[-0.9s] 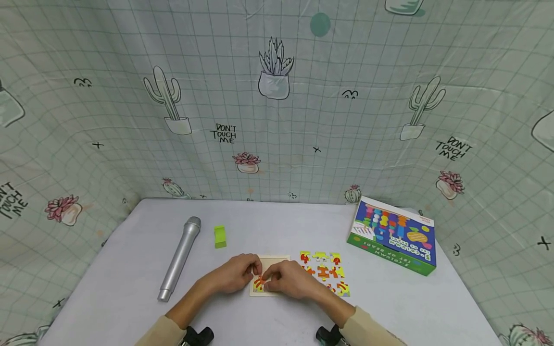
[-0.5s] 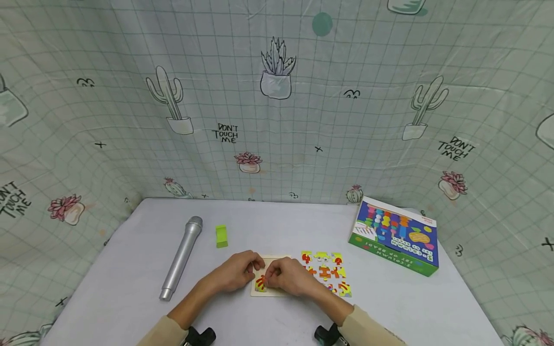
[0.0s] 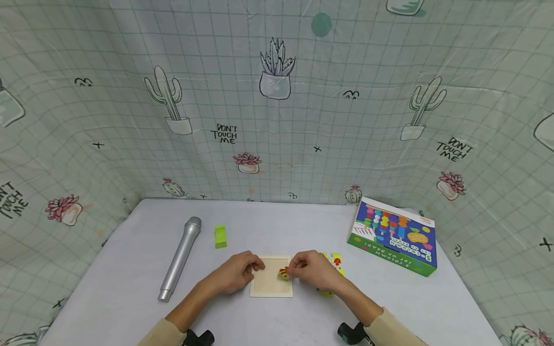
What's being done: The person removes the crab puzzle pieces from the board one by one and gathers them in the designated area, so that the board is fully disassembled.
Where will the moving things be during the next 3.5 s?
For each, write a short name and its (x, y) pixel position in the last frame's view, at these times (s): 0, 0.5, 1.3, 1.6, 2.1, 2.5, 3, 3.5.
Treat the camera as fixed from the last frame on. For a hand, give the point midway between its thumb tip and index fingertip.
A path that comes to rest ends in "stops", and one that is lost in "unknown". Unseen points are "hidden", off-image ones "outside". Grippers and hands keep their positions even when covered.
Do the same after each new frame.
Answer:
yellow and red crab puzzle piece: (284, 274) (308, 284) stops
right hand: (291, 270) (311, 277) stops

